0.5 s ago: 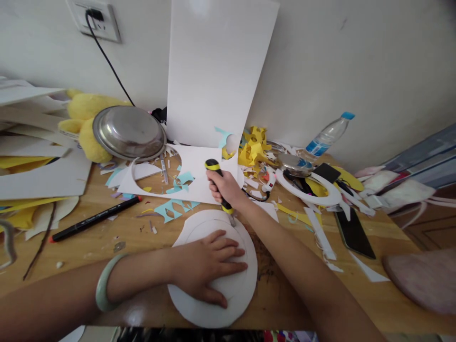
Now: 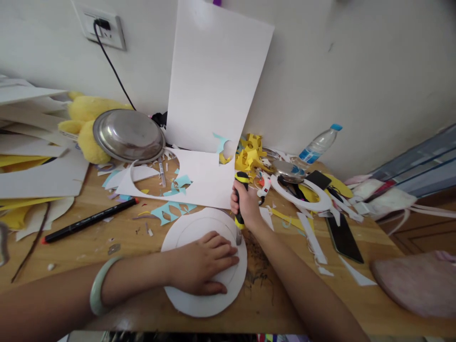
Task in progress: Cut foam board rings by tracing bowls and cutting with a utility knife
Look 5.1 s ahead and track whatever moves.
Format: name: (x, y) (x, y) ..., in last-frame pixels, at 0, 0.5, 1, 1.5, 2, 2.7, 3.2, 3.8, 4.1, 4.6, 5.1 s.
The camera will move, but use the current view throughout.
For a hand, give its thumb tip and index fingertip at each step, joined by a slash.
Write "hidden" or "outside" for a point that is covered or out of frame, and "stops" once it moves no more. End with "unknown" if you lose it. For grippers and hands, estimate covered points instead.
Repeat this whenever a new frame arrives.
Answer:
yellow and black utility knife: (240, 206) (229, 200) (219, 199) (232, 208) (222, 203) (245, 204) (229, 200) (212, 197) (229, 203) (234, 211) (226, 206)
left hand: (229, 296)/(241, 264) (228, 297)/(242, 265) (227, 293)/(242, 265) (225, 286)/(241, 278) (226, 288)/(239, 281) (225, 278)/(238, 267) (224, 278)/(237, 271) (224, 279)/(239, 271) (222, 280)/(235, 275) (223, 283)/(239, 270) (223, 284)/(239, 271)
right hand: (233, 181)/(237, 190) (216, 177)/(220, 185) (204, 177)/(209, 184) (224, 182)/(226, 191) (209, 181)/(212, 188) (241, 180)/(242, 190) (219, 177)/(222, 184) (195, 178)/(200, 185) (217, 179)/(221, 187) (225, 183)/(226, 193) (212, 181)/(215, 191)

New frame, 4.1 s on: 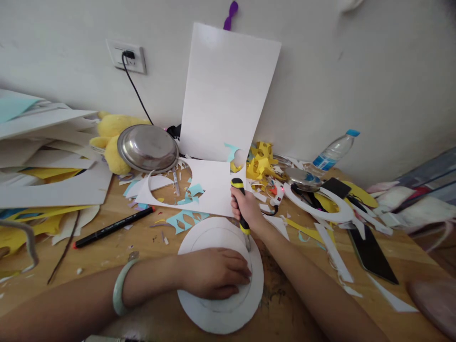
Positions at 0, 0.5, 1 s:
yellow and black utility knife: (242, 212) (247, 220) (239, 215)

